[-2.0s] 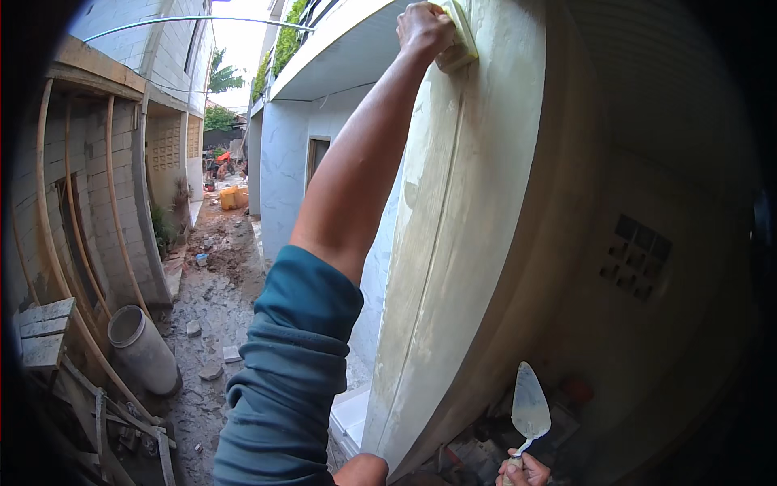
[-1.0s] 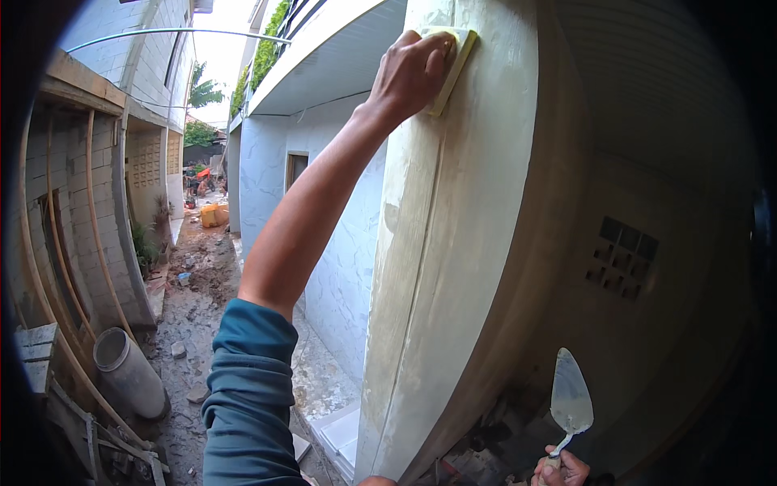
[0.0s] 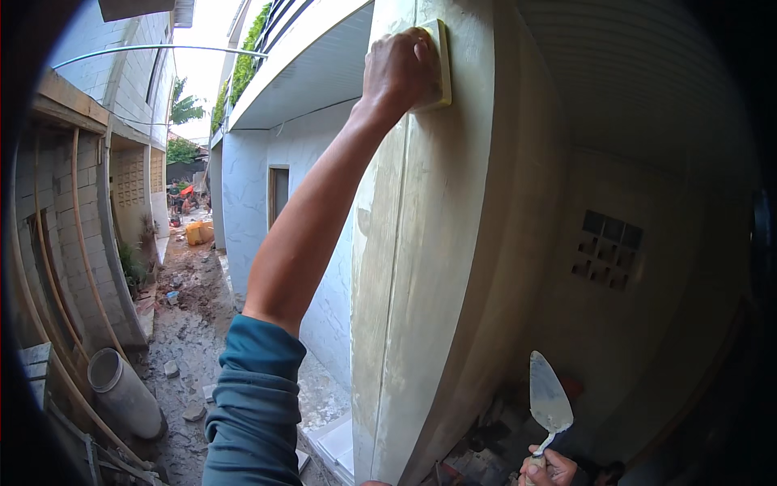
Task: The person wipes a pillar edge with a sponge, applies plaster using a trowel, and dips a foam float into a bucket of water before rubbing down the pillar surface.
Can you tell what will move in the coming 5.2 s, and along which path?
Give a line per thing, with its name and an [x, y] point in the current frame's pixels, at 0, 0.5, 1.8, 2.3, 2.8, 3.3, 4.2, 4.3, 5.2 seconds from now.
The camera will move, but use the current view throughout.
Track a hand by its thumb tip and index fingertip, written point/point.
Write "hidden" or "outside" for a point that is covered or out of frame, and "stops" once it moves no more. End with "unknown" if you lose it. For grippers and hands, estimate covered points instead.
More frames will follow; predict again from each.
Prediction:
yellow foam float: [433, 66] [413, 93] [395, 30] [378, 133] [371, 81] [381, 317] [363, 367] [360, 402] [376, 429]
steel trowel with wooden handle: [551, 411] [528, 414] [549, 415] [529, 417] [545, 417] [551, 419] [550, 420] [551, 423] [551, 443]
left hand: [424, 41]/[427, 33] [410, 69]/[411, 61] outside/[396, 4] [378, 122]/[381, 113] [362, 63]/[362, 51] [371, 308]/[368, 297] [355, 358]/[351, 354] [350, 382]/[347, 377] [359, 415]/[355, 412]
right hand: [540, 458]/[533, 468] [520, 461]/[512, 464] [534, 467]/[530, 476] [518, 471]/[514, 474] [532, 472]/[523, 461] [534, 476]/[531, 457] [535, 480]/[528, 458] [537, 484]/[531, 460] outside/[531, 477]

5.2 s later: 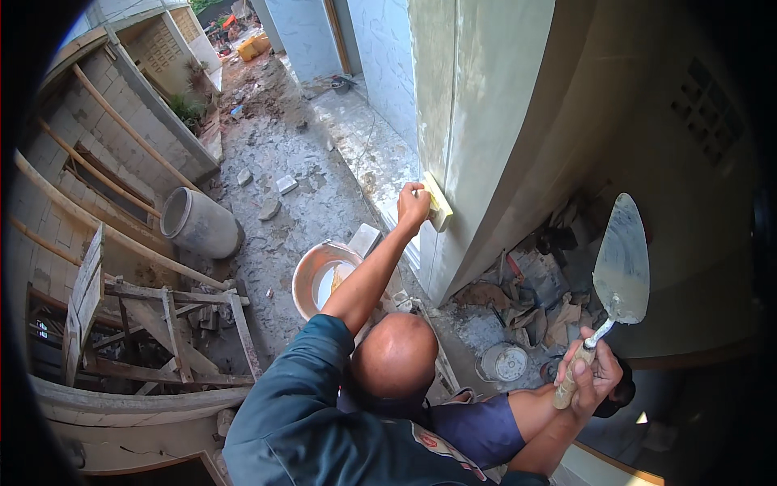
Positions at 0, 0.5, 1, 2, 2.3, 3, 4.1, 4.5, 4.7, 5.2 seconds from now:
yellow foam float: [436, 202] [418, 49] [455, 71] [445, 206] [430, 251] [438, 245] [435, 282] [424, 268] [418, 274] [417, 269]
steel trowel with wooden handle: [620, 292] [627, 313] [613, 306] [619, 322] [610, 314] [596, 416] [584, 460] hidden hidden hidden
left hand: [418, 181]/[415, 179] [398, 39]/[393, 32] [445, 41]/[432, 24] [442, 196]/[427, 183] [423, 238]/[417, 231] [438, 240]/[429, 234] [431, 274]/[425, 269] [424, 260]/[416, 258] stops
right hand: [578, 362]/[582, 326] [583, 380]/[585, 346] [574, 375]/[575, 343] [590, 378]/[594, 359] [582, 369]/[584, 351] [592, 405]/[600, 395] [572, 443]/[578, 437] unknown

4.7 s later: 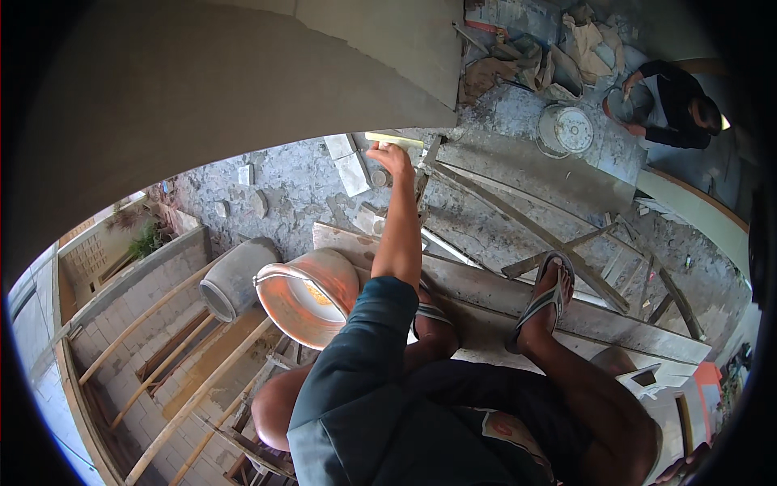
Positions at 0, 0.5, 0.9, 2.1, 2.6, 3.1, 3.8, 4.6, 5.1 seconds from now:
yellow foam float: [395, 141] [392, 132] [419, 136] [370, 139] [445, 142] [442, 128] [351, 91] [113, 327] [112, 233]
steel trowel with wooden handle: hidden hidden hidden hidden hidden hidden hidden [741, 329] [613, 410]
left hand: [389, 136]/[383, 137] [394, 122]/[383, 130] [409, 124]/[399, 132] [357, 128]/[351, 132] [435, 138]/[438, 129] [435, 127]/[435, 120] [361, 100]/[359, 81] [118, 341]/[106, 309] [132, 227]/[132, 198]

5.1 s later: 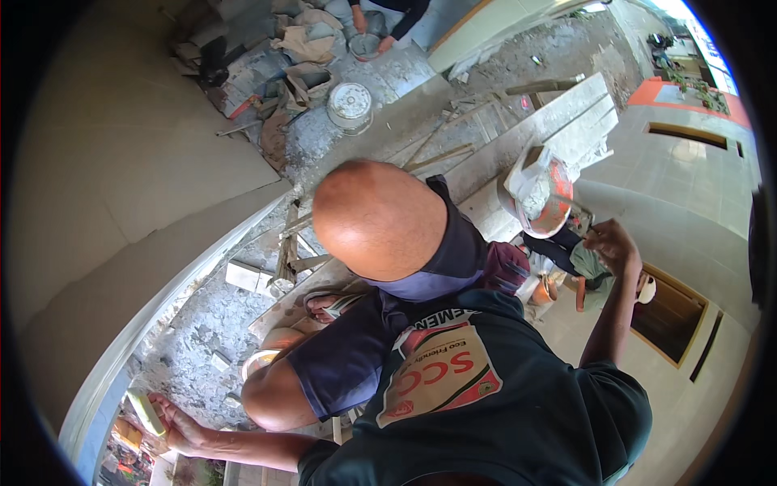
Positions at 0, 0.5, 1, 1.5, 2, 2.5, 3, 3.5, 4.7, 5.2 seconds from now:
yellow foam float: [146, 413] [183, 342] [154, 319] hidden [87, 263] hidden hidden hidden [121, 389] [294, 347]
steel trowel with wooden handle: [575, 209] [506, 133] hidden hidden hidden hidden hidden hidden hidden hidden
left hand: [154, 402]/[143, 386] [190, 359]/[177, 339] [172, 335]/[150, 313] [193, 335]/[169, 317] [186, 339]/[172, 329] [169, 324]/[157, 316] [181, 309]/[169, 303] [166, 302]/[157, 296] [198, 421]/[197, 441] [319, 426]/[319, 440]
right hand: [587, 241]/[595, 243] [506, 125]/[511, 116] [170, 338]/[141, 312] unknown

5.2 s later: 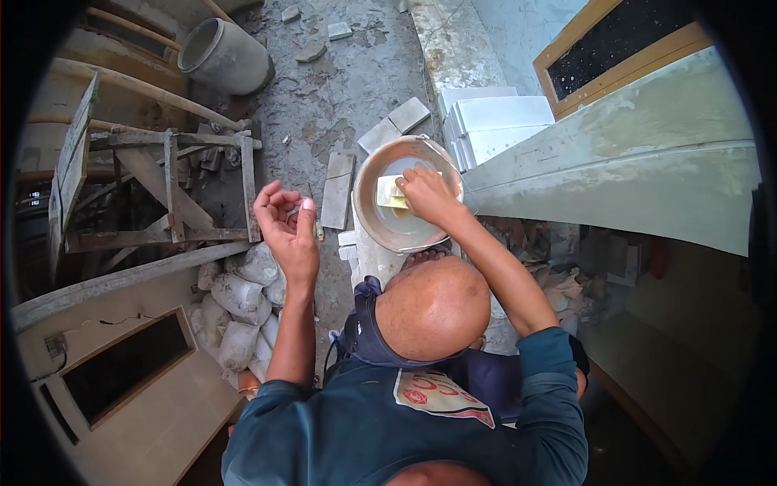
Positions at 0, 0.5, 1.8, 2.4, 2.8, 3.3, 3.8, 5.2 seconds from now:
yellow foam float: [395, 192] [417, 167] hidden hidden hidden hidden hidden [675, 252]
left hand: [306, 197]/[275, 179] [431, 81]/[397, 30] [561, 140]/[547, 120] [547, 141]/[534, 122] [536, 126]/[520, 110] [535, 136]/[520, 114] [536, 127]/[523, 107] [538, 137]/[524, 110]
right hand: [408, 192]/[405, 184] [424, 169]/[427, 148] unknown

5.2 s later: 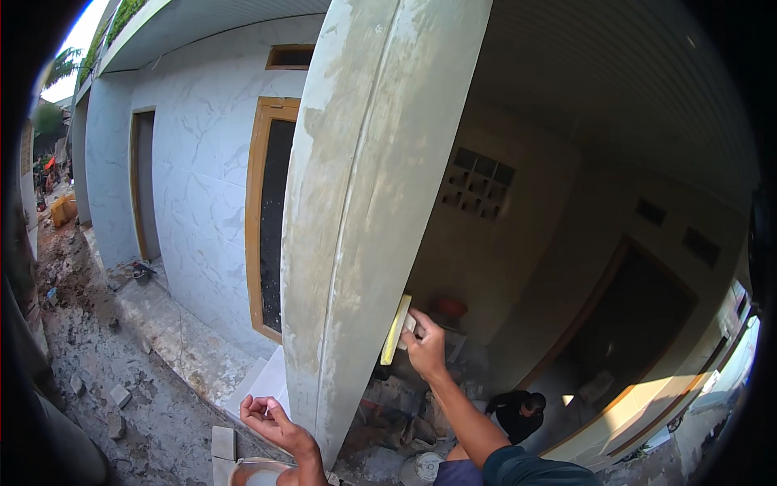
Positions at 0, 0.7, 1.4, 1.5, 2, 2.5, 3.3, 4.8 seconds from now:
yellow foam float: [397, 329] [416, 256] [500, 30] [477, 64] [355, 334] [384, 340] [379, 352] [404, 135]
left hand: [266, 401]/[248, 394] [274, 398]/[254, 390] [300, 391]/[280, 383] [297, 390]/[276, 382] [281, 418]/[256, 407] [294, 412]/[268, 402] [296, 412]/[269, 401] [300, 410]/[274, 401]
right hand: [404, 316]/[408, 300] [426, 250]/[430, 233] [493, 8]/outside [461, 51]/[462, 40] [377, 338]/[371, 316] [382, 341]/[378, 334] [377, 354]/[374, 346] [429, 184]/[436, 176]

